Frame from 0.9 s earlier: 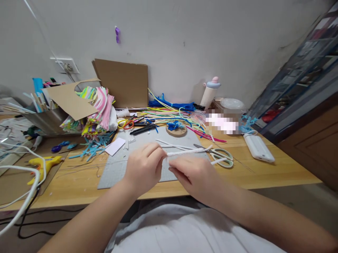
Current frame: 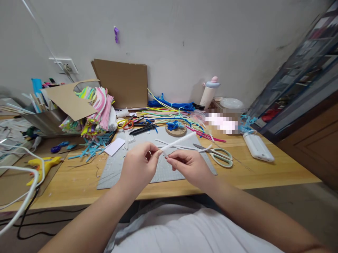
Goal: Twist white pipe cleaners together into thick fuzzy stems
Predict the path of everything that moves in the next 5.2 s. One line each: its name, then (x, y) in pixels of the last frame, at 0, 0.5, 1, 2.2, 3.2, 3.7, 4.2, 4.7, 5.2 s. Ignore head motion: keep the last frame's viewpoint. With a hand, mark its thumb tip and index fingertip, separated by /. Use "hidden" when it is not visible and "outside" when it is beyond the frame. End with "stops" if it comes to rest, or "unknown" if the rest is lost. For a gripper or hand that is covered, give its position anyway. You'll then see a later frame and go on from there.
wire stem wrapped in white pipe cleaner: (166, 148) (168, 151) (173, 158) (175, 155) (173, 153) (182, 170) (173, 166) (172, 158) (180, 177)
left hand: (159, 152)/(159, 156) (158, 155)/(161, 159) (164, 160)/(167, 164) (157, 160)/(160, 161) (154, 159)/(156, 164) (160, 171)/(165, 175) (155, 169)/(161, 170) (156, 162)/(158, 167) (162, 173)/(166, 178)
right hand: (168, 160)/(166, 164) (174, 164)/(169, 166) (168, 161)/(169, 164) (183, 164)/(180, 166) (176, 167)/(171, 168) (178, 160)/(176, 162) (182, 164)/(175, 164) (174, 169)/(172, 170) (179, 163)/(175, 164)

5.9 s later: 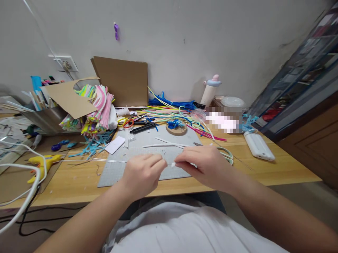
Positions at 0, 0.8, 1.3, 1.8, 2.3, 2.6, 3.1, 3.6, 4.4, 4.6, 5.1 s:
wire stem wrapped in white pipe cleaner: (173, 164) (171, 147) (173, 149) (175, 147) (173, 148) (173, 147) (171, 147) (176, 147) (173, 142) (170, 135) (170, 138)
left hand: (159, 166)/(163, 169) (161, 153)/(163, 158) (169, 154)/(165, 159) (170, 154)/(166, 159) (164, 154)/(164, 159) (163, 153)/(165, 157) (160, 148)/(162, 153) (159, 150)/(162, 143) (175, 140)/(171, 145) (174, 132)/(170, 138) (169, 136)/(168, 137)
right hand: (180, 164)/(176, 166) (172, 150)/(167, 151) (173, 152)/(170, 150) (177, 145)/(174, 146) (178, 144)/(176, 145) (176, 141)/(178, 145) (188, 151)/(182, 149) (178, 147)/(177, 155) (174, 145)/(170, 149) (173, 139)/(169, 140) (172, 140)/(169, 144)

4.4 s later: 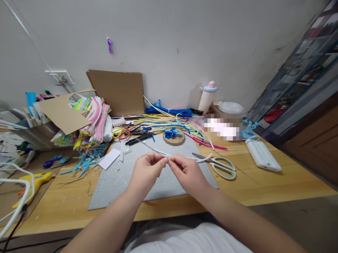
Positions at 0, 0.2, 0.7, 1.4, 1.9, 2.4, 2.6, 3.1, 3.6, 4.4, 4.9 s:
wire stem wrapped in white pipe cleaner: (167, 159) (165, 151) (165, 153) (164, 153) (163, 160) (163, 154) (164, 153) (163, 160) (164, 155) (164, 160) (164, 154)
left hand: (169, 157)/(166, 163) (168, 148)/(165, 153) (164, 152)/(163, 152) (164, 150)/(161, 155) (165, 159)/(162, 161) (164, 155)/(163, 155) (166, 155)/(164, 156) (164, 156)/(162, 158) (164, 156)/(162, 156) (164, 159)/(162, 158) (164, 156)/(161, 154)
right hand: (168, 163)/(165, 167) (168, 155)/(164, 155) (167, 156)/(164, 160) (167, 158)/(161, 156) (165, 160)/(163, 170) (164, 157)/(162, 164) (165, 157)/(163, 161) (164, 159)/(161, 167) (164, 158)/(163, 164) (167, 163)/(165, 169) (165, 158)/(164, 164)

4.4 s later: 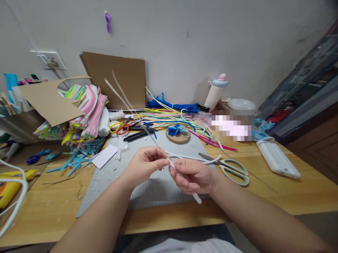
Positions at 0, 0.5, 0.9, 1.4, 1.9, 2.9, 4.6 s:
wire stem wrapped in white pipe cleaner: (171, 163) (169, 154) (170, 162) (170, 164) (168, 158) (167, 156) (168, 155)
left hand: (171, 161)/(168, 160) (170, 157)/(166, 154) (169, 157)/(165, 159) (169, 158)/(167, 158) (168, 153)/(164, 157) (165, 151)/(164, 155) (163, 151)/(164, 156)
right hand: (175, 166)/(172, 174) (171, 159)/(169, 166) (170, 160)/(166, 169) (172, 169)/(168, 174) (170, 163)/(167, 164) (169, 158)/(170, 169) unknown

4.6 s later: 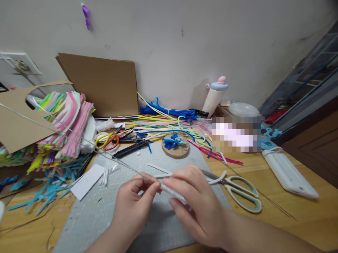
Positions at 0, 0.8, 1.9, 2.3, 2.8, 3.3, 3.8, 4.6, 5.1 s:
wire stem wrapped in white pipe cleaner: (165, 188) (165, 204) (163, 200) (161, 188) (162, 184) (167, 202) (166, 214) (164, 191) (164, 209)
left hand: (159, 183)/(160, 190) (163, 196)/(160, 199) (160, 195)/(157, 199) (160, 186)/(158, 183) (160, 182)/(158, 181) (164, 195)/(162, 200) (167, 212)/(166, 212) (162, 187)/(160, 194) (158, 200)/(154, 207)

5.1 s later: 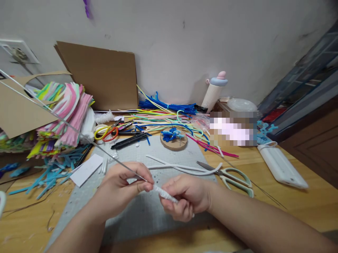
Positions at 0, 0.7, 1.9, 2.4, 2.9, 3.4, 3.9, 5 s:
wire stem wrapped in white pipe cleaner: (160, 191) (159, 167) (158, 182) (159, 178) (159, 177) (160, 179) (157, 186) (161, 191)
left hand: (154, 182)/(150, 189) (146, 162)/(148, 165) (154, 176)/(152, 177) (158, 173)/(156, 174) (163, 172)/(157, 176) (145, 178)/(151, 174) (152, 184)/(147, 182) (156, 184)/(153, 182)
right hand: (164, 192)/(169, 207) (162, 168)/(166, 180) (165, 188)/(171, 195) (163, 183)/(169, 190) (161, 179)/(166, 188) (167, 183)/(174, 194) (165, 191)/(173, 201) (165, 190)/(166, 207)

